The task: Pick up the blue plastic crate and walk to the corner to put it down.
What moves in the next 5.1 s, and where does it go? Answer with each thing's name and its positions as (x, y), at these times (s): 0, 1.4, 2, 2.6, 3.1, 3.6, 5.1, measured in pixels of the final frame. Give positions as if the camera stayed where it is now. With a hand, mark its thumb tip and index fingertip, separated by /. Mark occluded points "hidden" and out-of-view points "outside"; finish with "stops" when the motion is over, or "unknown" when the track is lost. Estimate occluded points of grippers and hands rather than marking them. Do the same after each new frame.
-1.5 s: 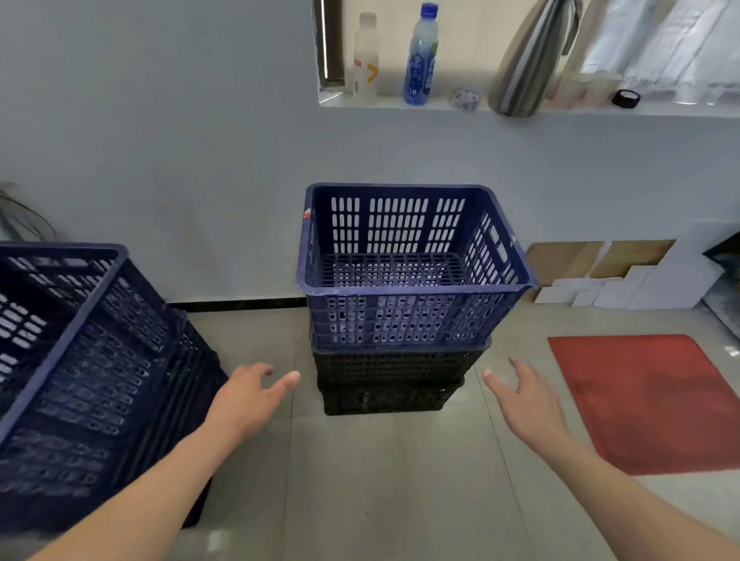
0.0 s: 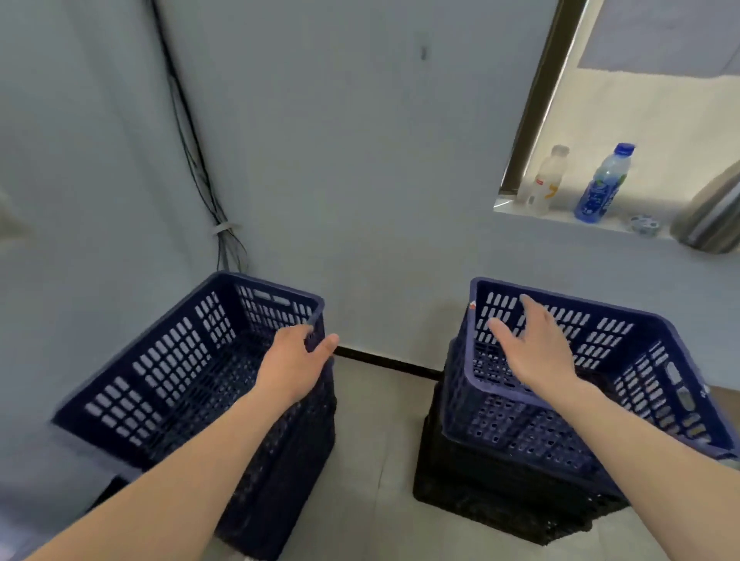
stack of three blue plastic crates: (220, 399) (236, 416) (259, 425) (295, 428) (294, 432) (296, 447) (290, 463)
left hand: (335, 332)/(315, 356) (175, 468)/(113, 480) (137, 492)/(78, 478) (142, 476)/(109, 444) (136, 478)/(110, 441) (112, 474)/(106, 427) (87, 511)/(85, 452)
right hand: (490, 318)/(522, 294) (303, 313)/(289, 289) (337, 356)/(333, 328) (380, 434)/(392, 394) (372, 451)/(387, 404) (345, 527)/(379, 470) outside/(378, 498)

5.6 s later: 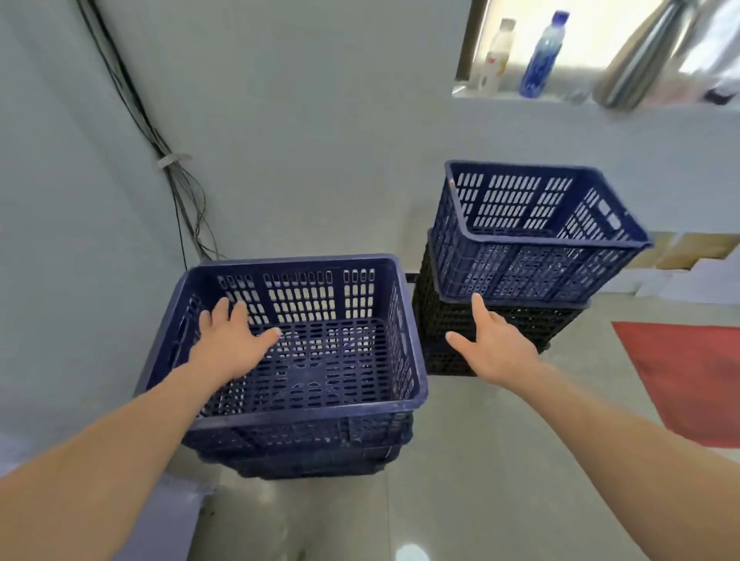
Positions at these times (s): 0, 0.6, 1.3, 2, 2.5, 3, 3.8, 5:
stack of one blue and two black plastic crates: (520, 266) (520, 266) (520, 266) (511, 254) (517, 269) (535, 294) (546, 321) (554, 344)
left hand: (279, 327)/(239, 299) (462, 247)/(416, 222) (486, 209)/(460, 206) (474, 239)/(464, 231) (490, 275)/(478, 268) (480, 263)/(469, 253) (492, 325)/(480, 310) (508, 355)/(462, 323)
right hand: (448, 330)/(478, 289) (617, 250)/(640, 218) (631, 225)/(649, 208) (622, 230)/(623, 203) (632, 238)/(629, 209) (677, 292)/(684, 259) (699, 323)/(700, 285) (720, 368)/outside

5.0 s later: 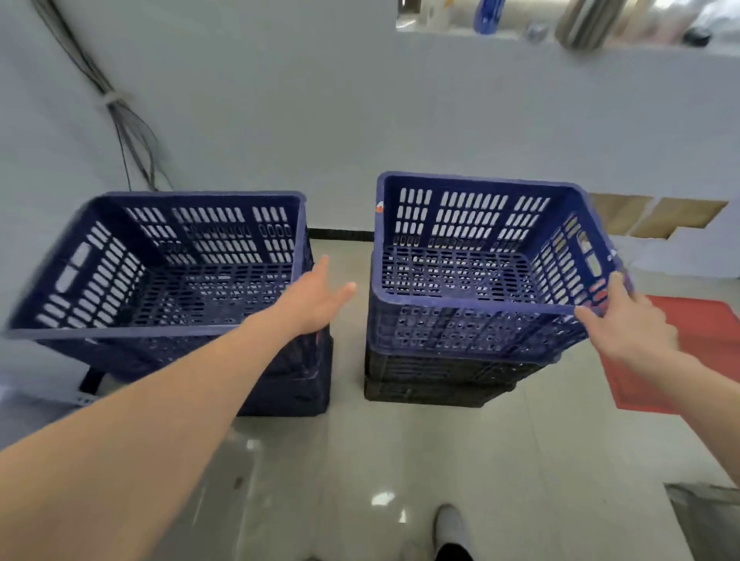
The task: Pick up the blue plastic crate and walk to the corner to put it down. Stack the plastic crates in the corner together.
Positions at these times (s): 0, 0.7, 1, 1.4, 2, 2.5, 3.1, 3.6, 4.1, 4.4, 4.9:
stack of three blue plastic crates: (191, 301) (191, 301) (191, 301) (191, 301) (191, 301) (191, 301) (191, 301) (191, 301) (191, 301) (219, 329) (220, 328)
left hand: (352, 281)/(322, 252) (140, 306)/(130, 273) (106, 329)/(113, 318) (65, 410)/(74, 398) outside outside outside (74, 419)/(37, 381) (146, 396)/(108, 364) (154, 381)/(128, 364) (151, 378)/(125, 365)
right hand: (578, 307)/(617, 276) (457, 331)/(488, 316) (434, 349)/(454, 331) (420, 366)/(434, 338) (322, 383)/(350, 351) (222, 434)/(265, 401) (214, 453)/(252, 417) (247, 420)/(295, 381) (270, 384)/(297, 347) (270, 384)/(290, 357) (273, 382)/(294, 358)

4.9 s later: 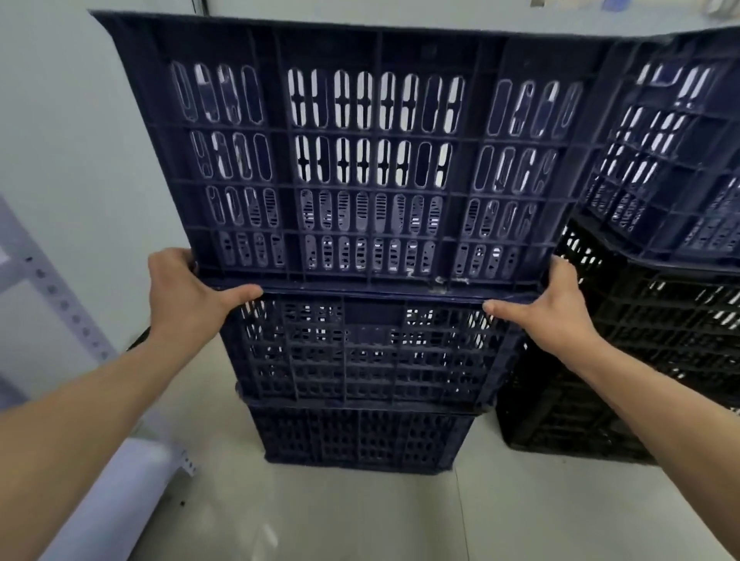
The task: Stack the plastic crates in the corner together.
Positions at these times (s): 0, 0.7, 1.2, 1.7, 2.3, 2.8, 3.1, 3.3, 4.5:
stack of three blue plastic crates: (361, 249) (350, 292) (358, 291) (357, 290) (357, 299) (358, 293) (356, 274) (333, 235) (333, 235)
left hand: (264, 285)/(224, 261) (241, 323)/(243, 326) (252, 360)/(238, 381) (258, 363)/(248, 374) (251, 376)/(242, 380) (247, 375)/(243, 383) (250, 388)/(227, 400) (229, 384)/(188, 392) unknown
right hand: (479, 304)/(516, 261) (477, 338)/(487, 346) (476, 340)/(491, 342) (480, 338)/(484, 339) (472, 348)/(485, 346) (473, 347)/(485, 349) (466, 371)/(498, 375) (495, 385)/(535, 393) unknown

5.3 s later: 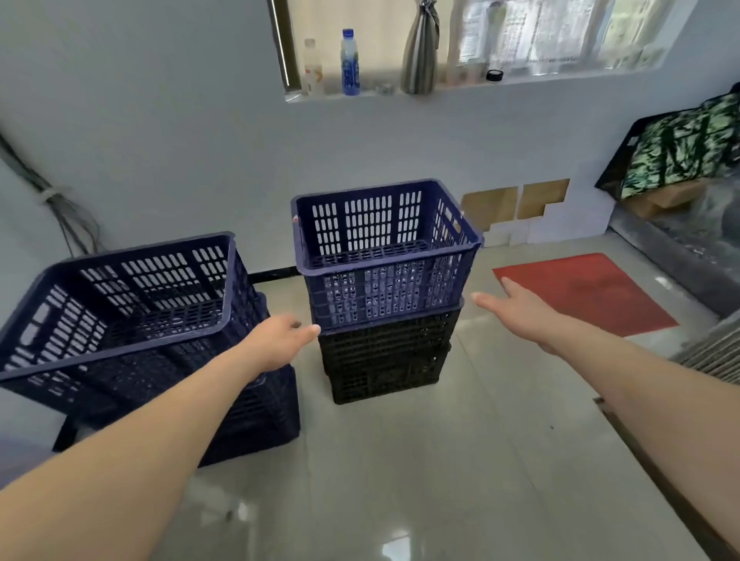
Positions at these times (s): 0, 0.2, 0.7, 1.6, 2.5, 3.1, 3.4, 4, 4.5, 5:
left hand: (318, 323)/(302, 327) (329, 319)/(305, 316) (337, 318)/(315, 318) (341, 318)/(318, 313) (344, 345)/(329, 346) (346, 352)/(319, 350) (345, 361)/(318, 352) (343, 368)/(322, 358) (339, 379)/(332, 370) (342, 368)/(328, 363)
right hand: (472, 288)/(501, 273) (479, 277)/(505, 265) (481, 285)/(499, 281) (451, 290)/(459, 299) (436, 326)/(437, 325) (433, 361)/(440, 344) (430, 362)/(438, 344) (434, 360)/(439, 342) (436, 359)/(439, 342) (433, 349)/(441, 335)

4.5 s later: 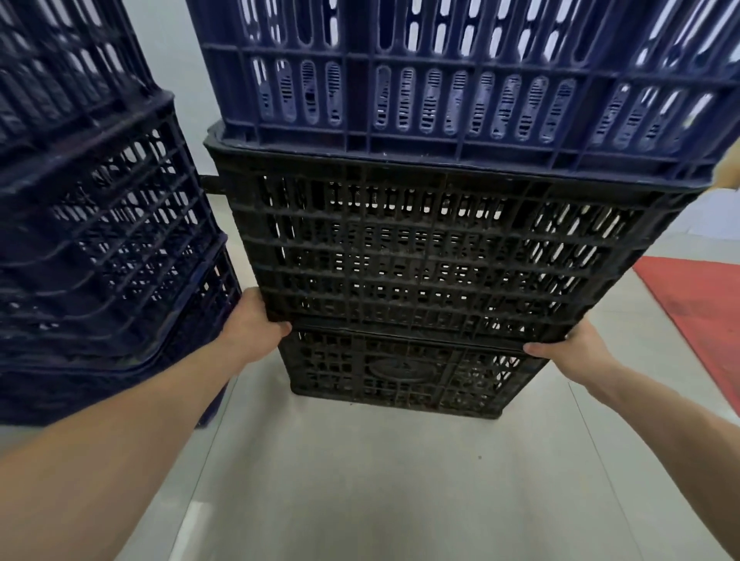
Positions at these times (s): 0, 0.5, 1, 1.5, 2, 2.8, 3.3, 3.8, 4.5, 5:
stack of one blue and two black plastic crates: (422, 202) (423, 196) (449, 148) outside outside outside outside outside outside outside
left hand: (287, 328)/(276, 303) (291, 297)/(266, 281) (278, 276)/(238, 254) outside unknown
right hand: (524, 351)/(539, 317) (527, 321)/(555, 295) (549, 332)/(561, 309) outside unknown

